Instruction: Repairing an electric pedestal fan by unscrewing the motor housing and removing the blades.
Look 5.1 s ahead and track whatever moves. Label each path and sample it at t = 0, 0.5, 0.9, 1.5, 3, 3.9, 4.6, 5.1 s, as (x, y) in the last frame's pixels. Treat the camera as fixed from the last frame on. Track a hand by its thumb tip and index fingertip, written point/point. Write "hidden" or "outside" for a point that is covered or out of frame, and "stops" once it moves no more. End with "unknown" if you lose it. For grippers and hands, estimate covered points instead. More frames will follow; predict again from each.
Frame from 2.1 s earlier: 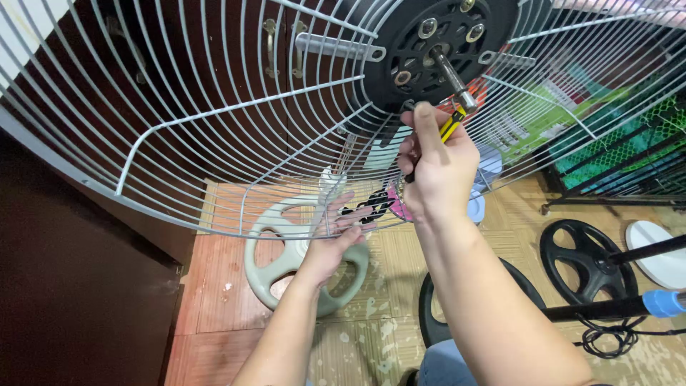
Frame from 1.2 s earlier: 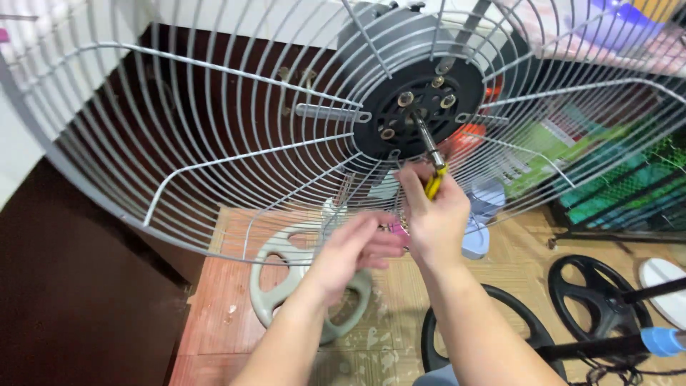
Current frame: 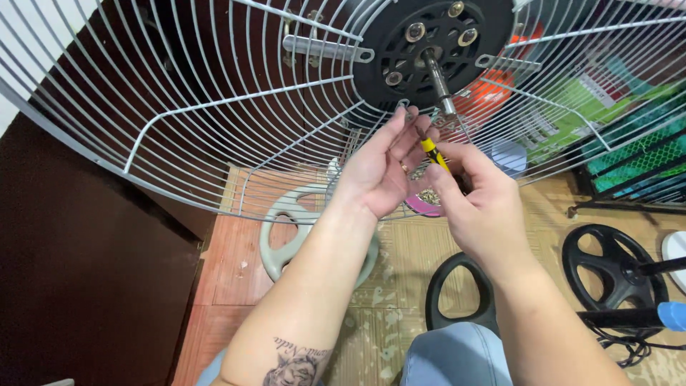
yellow and black screwdriver: (433, 153) (437, 151) (443, 149) (443, 160) (460, 138) (455, 145) (457, 138) (466, 149)
small metal screw: (407, 110) (415, 110) (421, 107) (421, 114) (432, 99) (437, 99) (434, 99) (440, 99)
left hand: (396, 115)/(412, 116) (403, 108)/(415, 111) (412, 110)/(427, 110) (409, 116)/(424, 114) (433, 114)/(457, 106) (426, 101)/(448, 100) (423, 99)/(441, 103) (428, 109)/(441, 104)
right hand: (432, 172)/(434, 155) (442, 167)/(452, 155) (448, 165)/(461, 154) (433, 172)/(464, 141) (461, 146)/(472, 139) (448, 149)/(463, 144) (456, 143)/(475, 134) (459, 156)/(473, 141)

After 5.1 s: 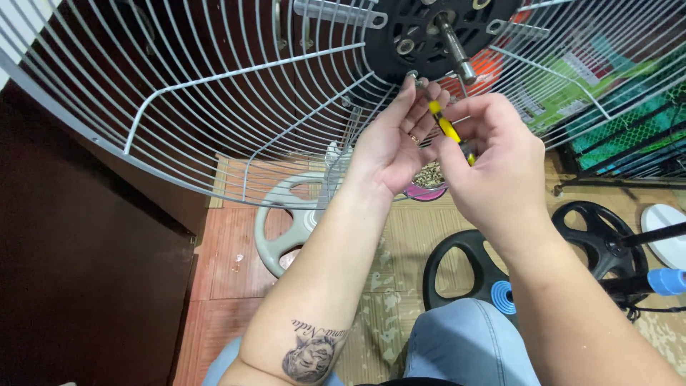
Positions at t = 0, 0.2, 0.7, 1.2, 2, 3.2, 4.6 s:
yellow and black screwdriver: (446, 127) (442, 125) (434, 120) (443, 119) (442, 117) (432, 125) (447, 127)
left hand: (405, 90)/(418, 84) (406, 88)/(418, 82) (406, 88)/(427, 83) (411, 79)/(430, 75) (414, 80)/(432, 72) (406, 83)/(426, 78) (408, 91)/(426, 93)
right hand: (439, 134)/(452, 117) (440, 135)/(450, 114) (438, 130)/(449, 116) (452, 119)/(455, 109) (443, 126)/(451, 115) (433, 132)/(444, 122) (446, 139)/(458, 123)

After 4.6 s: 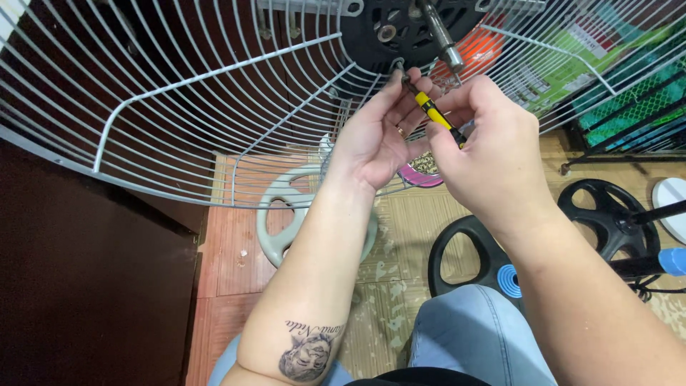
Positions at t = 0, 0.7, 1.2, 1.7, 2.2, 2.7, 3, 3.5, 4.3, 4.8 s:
yellow and black screwdriver: (434, 113) (428, 114) (417, 108) (417, 119) (416, 113) (426, 100) (420, 96) (416, 128) (429, 100) (462, 98)
grey wire fan grille: (325, 62) (325, 62) (325, 62) (325, 62) (325, 62) (325, 62) (325, 62) (325, 62) (312, 73) (340, 61)
small metal screw: (403, 75) (396, 72) (400, 72) (393, 68) (391, 68) (403, 65) (392, 70) (395, 76) (400, 87) hidden
left hand: (394, 77)/(414, 78) (386, 74)/(403, 72) (389, 71)/(404, 68) (381, 75)/(402, 69) (381, 70)/(400, 67) (387, 70)/(412, 76) (382, 76)/(403, 78) (375, 145)/(392, 149) (311, 190)/(309, 167) (335, 189)/(335, 165)
right hand: (434, 126)/(444, 107) (425, 122)/(439, 102) (419, 114)/(428, 111) (428, 107)/(423, 104) (406, 113)/(422, 106) (441, 82)/(430, 76) (419, 105)/(425, 88) (394, 133)/(398, 119) (402, 103)/(408, 89) (437, 105)/(441, 89)

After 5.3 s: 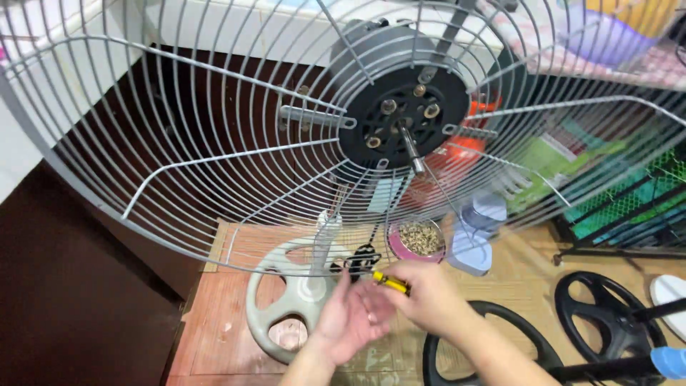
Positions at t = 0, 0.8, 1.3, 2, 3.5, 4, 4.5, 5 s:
yellow and black screwdriver: (393, 283) (554, 74) (519, 97) (523, 93) (502, 51) (492, 55) (481, 56) (535, 144)
grey wire fan grille: (324, 150) (324, 150) (333, 149) (337, 148) (346, 135) (344, 135) (334, 137) (327, 141)
left hand: (349, 272)/(384, 293) (362, 282)/(373, 257) (354, 254)/(363, 237) (357, 252)/(370, 238) (365, 250)/(374, 232) (364, 248)/(371, 230) (358, 245)/(368, 230) (351, 247)/(362, 231)
right hand: (381, 289)/(382, 275) (553, 95)/(565, 62) (514, 125)/(529, 89) (523, 117)/(539, 84) (506, 69)/(541, 86) (507, 66)/(505, 99) (498, 74)/(516, 76) (534, 169)/(566, 139)

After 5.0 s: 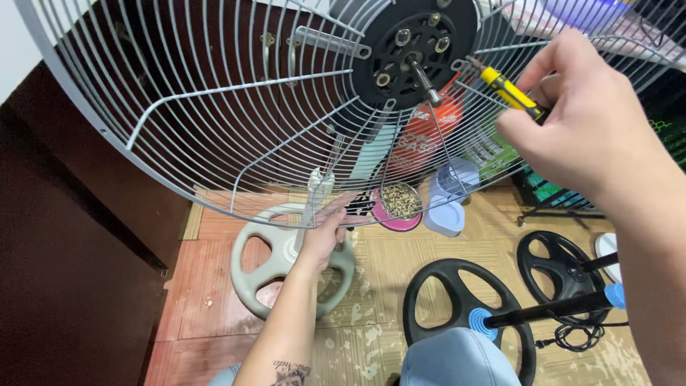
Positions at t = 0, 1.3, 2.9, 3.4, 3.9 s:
yellow and black screwdriver: (512, 94) (488, 32) hidden (506, 43) (486, 6)
grey wire fan grille: (337, 88) (349, 90) (359, 82) stops
right hand: (511, 116)/(537, 89) (489, 46)/(505, 29) unknown

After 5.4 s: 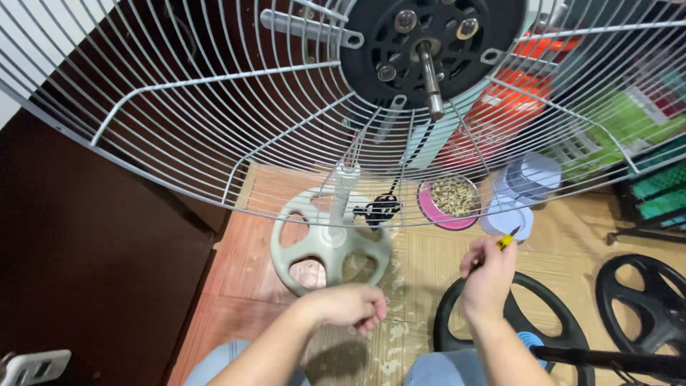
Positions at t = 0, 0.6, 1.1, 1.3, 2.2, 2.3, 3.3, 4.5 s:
yellow and black screwdriver: (501, 244) (430, 232) (466, 175) (476, 155) (498, 124) (491, 122) (470, 154) (474, 141)
grey wire fan grille: (327, 86) (327, 86) (327, 86) (327, 86) (390, 80) (390, 77) (392, 75) (402, 63)
small metal screw: hidden hidden hidden (431, 117) (455, 98) (455, 95) (453, 102) (467, 96)
left hand: (374, 310)/(379, 315) (390, 225)/(375, 182) (426, 286)/(428, 305) (395, 266)/(389, 252) (360, 214)/(368, 192) (361, 213)/(367, 192) (359, 208)/(367, 188) (364, 206)/(372, 184)
right hand: (486, 242)/(484, 244) (401, 235)/(392, 216) (423, 169)/(426, 160) (432, 138)/(439, 133) (455, 105)/(458, 122) (455, 102)/(459, 120) (459, 169)/(482, 168) (471, 143)/(479, 149)

